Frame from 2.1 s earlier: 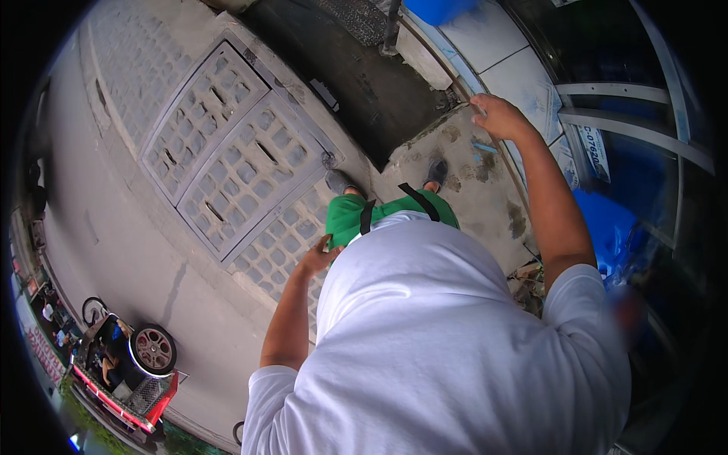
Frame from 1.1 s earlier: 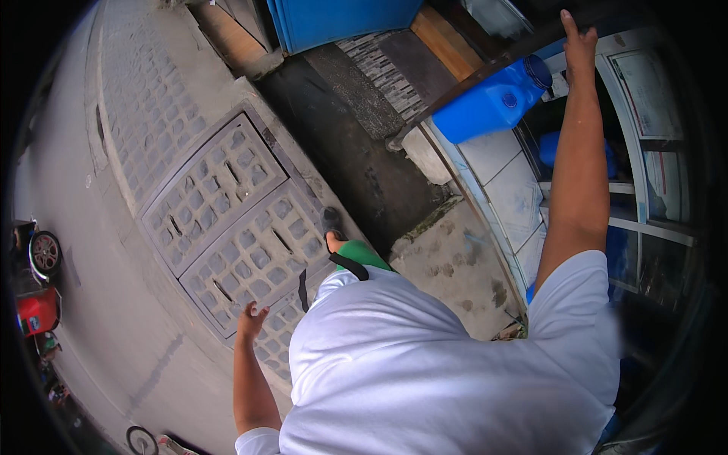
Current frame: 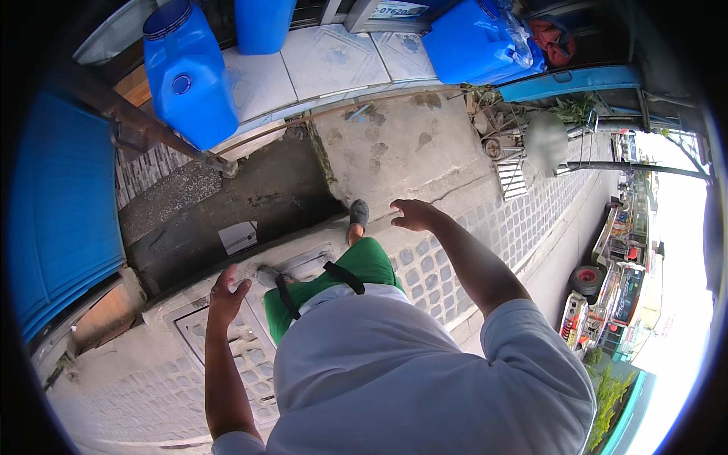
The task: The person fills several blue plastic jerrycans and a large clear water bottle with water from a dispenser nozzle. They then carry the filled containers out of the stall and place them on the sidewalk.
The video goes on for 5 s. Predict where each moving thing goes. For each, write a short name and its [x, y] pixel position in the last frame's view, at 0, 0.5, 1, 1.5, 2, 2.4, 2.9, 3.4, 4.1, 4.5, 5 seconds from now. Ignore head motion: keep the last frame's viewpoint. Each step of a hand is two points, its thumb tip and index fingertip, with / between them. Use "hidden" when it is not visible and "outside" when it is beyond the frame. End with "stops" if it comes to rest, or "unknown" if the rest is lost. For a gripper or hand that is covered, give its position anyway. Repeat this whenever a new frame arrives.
blue jerrycan with blue cap and label: [264, 22] [264, 22] [236, 12] [235, 18] [300, 33] [366, 32] [433, 29] [445, 28] [448, 22] stops
left hand: [247, 282]/[232, 265] [305, 99]/[283, 85] outside outside outside [391, 8]/[383, 5] [463, 10]/[453, 13] [462, 1]/[461, 14] outside outside outside
right hand: [394, 223]/[394, 204] [477, 189]/[477, 179] [498, 82]/[501, 79] [490, 47]/[494, 43] [493, 31]/[504, 28] [493, 30]/[502, 26] [485, 48]/[481, 40] [489, 35]/[480, 34] [470, 26]/[476, 16] stops

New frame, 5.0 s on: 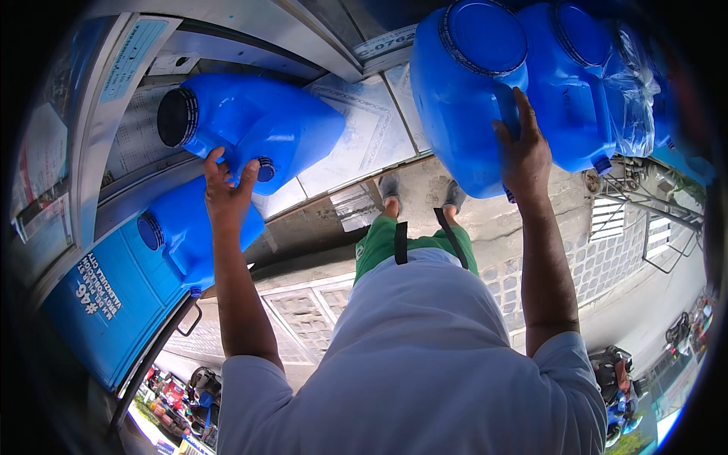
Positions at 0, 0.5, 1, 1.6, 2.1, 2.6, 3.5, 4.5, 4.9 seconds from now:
blue jerrycan with black cap: [257, 127] [285, 157] [352, 164] [379, 134] [382, 151] stops
blue jerrycan with blue cap: hidden hidden hidden hidden hidden hidden [225, 351] [200, 225] [216, 172]
left hand: [252, 160]/[221, 151] [250, 162]/[251, 169] [357, 197]/[341, 194] [389, 126]/[381, 138] [381, 133]/[356, 131] [392, 347]/[384, 343] [413, 373]/[412, 370] [397, 356]/[397, 354] [381, 354]/[375, 350]
right hand: [499, 122]/[517, 87] [494, 123]/[514, 86] [489, 125]/[512, 87] [492, 123]/[513, 87] [496, 110]/[509, 83] [490, 145]/[506, 115] [285, 349]/[273, 339] [217, 172]/[185, 141] [209, 132]/[182, 107]

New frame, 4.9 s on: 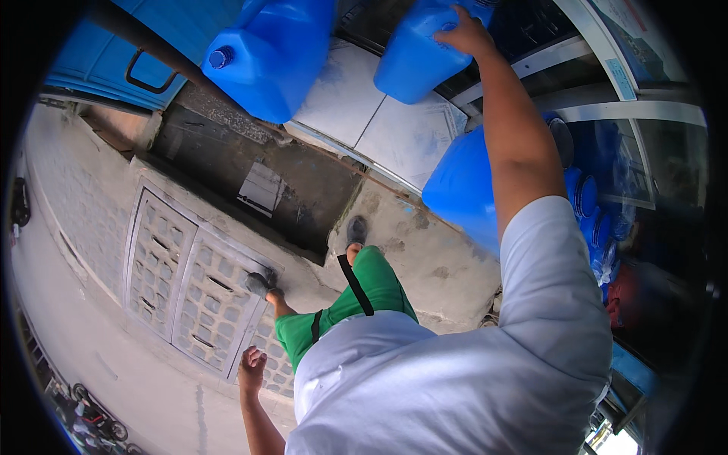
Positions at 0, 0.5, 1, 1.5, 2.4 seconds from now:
blue jerrycan with blue cap: [425, 50] [446, 108] [433, 154] [408, 147] [411, 123]
left hand: [265, 357]/[255, 348] [249, 348]/[239, 337] [221, 342]/[213, 333] [220, 381]/[218, 379] [181, 377]/[176, 370]
right hand: [438, 35]/[455, 8] [456, 129]/[472, 83] [437, 178]/[469, 134] [437, 172]/[481, 127] [358, 156]/[381, 117]

